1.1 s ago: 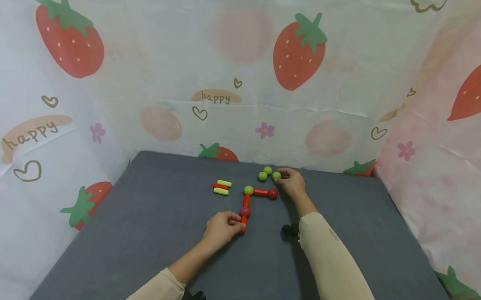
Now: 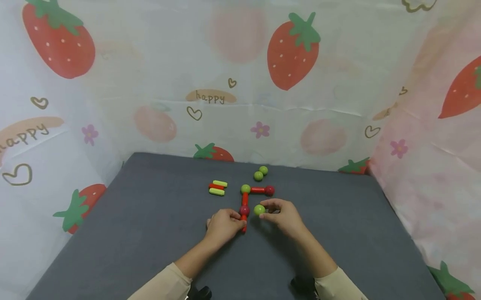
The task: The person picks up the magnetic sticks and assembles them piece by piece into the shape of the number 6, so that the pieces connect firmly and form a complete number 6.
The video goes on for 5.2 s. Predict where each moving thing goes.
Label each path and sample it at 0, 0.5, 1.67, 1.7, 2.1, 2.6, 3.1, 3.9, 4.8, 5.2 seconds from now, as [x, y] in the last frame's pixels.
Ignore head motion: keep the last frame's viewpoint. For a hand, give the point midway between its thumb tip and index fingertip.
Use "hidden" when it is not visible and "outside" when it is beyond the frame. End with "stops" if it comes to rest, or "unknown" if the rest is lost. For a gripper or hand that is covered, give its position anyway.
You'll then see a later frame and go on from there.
green magnetic ball: [259, 210] [252, 234] [246, 235] stops
left hand: [241, 216] [242, 215] [243, 214] [243, 214] [243, 214] [242, 215] [236, 213] [215, 188] stops
right hand: [256, 206] [249, 227] [244, 229] stops

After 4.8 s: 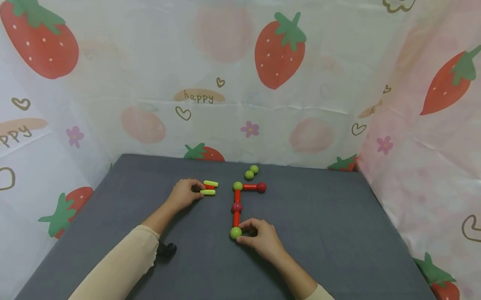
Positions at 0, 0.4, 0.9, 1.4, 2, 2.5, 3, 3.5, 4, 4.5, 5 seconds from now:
yellow-green magnetic stick: [207, 193] [209, 194] [211, 201] [215, 222] [227, 245] [236, 252] stops
left hand: [204, 189] [205, 191] [207, 198] [210, 218] [222, 238] [229, 244] [231, 242] [229, 229] [233, 226] stops

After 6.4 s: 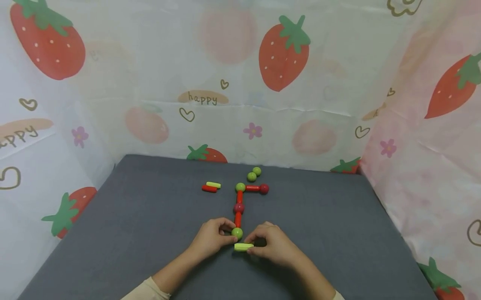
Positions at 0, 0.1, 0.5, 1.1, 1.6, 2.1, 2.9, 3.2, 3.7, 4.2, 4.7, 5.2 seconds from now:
yellow-green magnetic stick: [244, 247] [247, 238] [254, 210] [252, 210] [252, 211] [252, 212] stops
right hand: [242, 240] [245, 232] [251, 207] [251, 206] [250, 207] [250, 204] [228, 175] [222, 173] [218, 178] stops

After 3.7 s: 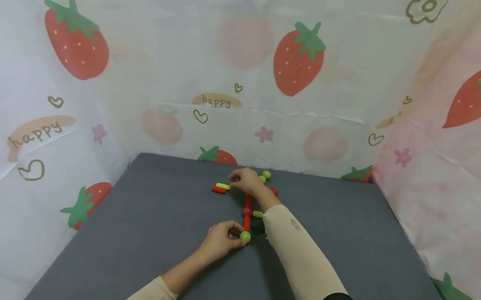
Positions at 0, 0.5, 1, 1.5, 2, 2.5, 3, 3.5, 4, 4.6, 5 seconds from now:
yellow-green magnetic stick: [223, 186] [223, 186] [223, 186] [219, 186] [219, 187] [218, 187] [220, 180] [233, 175] [249, 191] [260, 216] [265, 228]
right hand: [228, 180] [226, 184] [226, 184] [227, 182] [222, 185] [219, 185] [221, 179] [234, 174] [248, 189] [259, 213] [262, 223]

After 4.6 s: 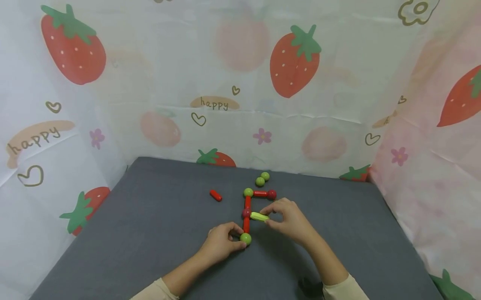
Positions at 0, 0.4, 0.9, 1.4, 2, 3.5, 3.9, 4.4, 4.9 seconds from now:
yellow-green magnetic stick: [259, 217] [264, 229] [264, 238] [260, 242] stops
left hand: [242, 233] [243, 232] [242, 232] [243, 232] [244, 221] [258, 212] stops
right hand: [258, 214] [262, 224] [261, 231] [257, 235] [258, 235] [259, 234] [259, 234] [261, 230] [270, 191]

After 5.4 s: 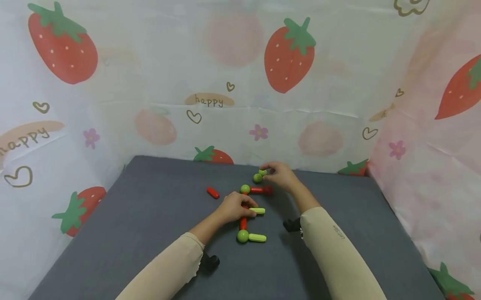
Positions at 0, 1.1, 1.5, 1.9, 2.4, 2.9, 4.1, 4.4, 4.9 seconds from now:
green magnetic ball: [257, 178] [257, 180] [258, 179] [263, 182] [270, 197] [270, 210] stops
left hand: [254, 206] [254, 206] [253, 206] [254, 206] [254, 205] [254, 206] [231, 191] [216, 186] [212, 188]
right hand: [257, 172] [252, 177] [253, 175] [257, 179] [264, 193] [264, 204] stops

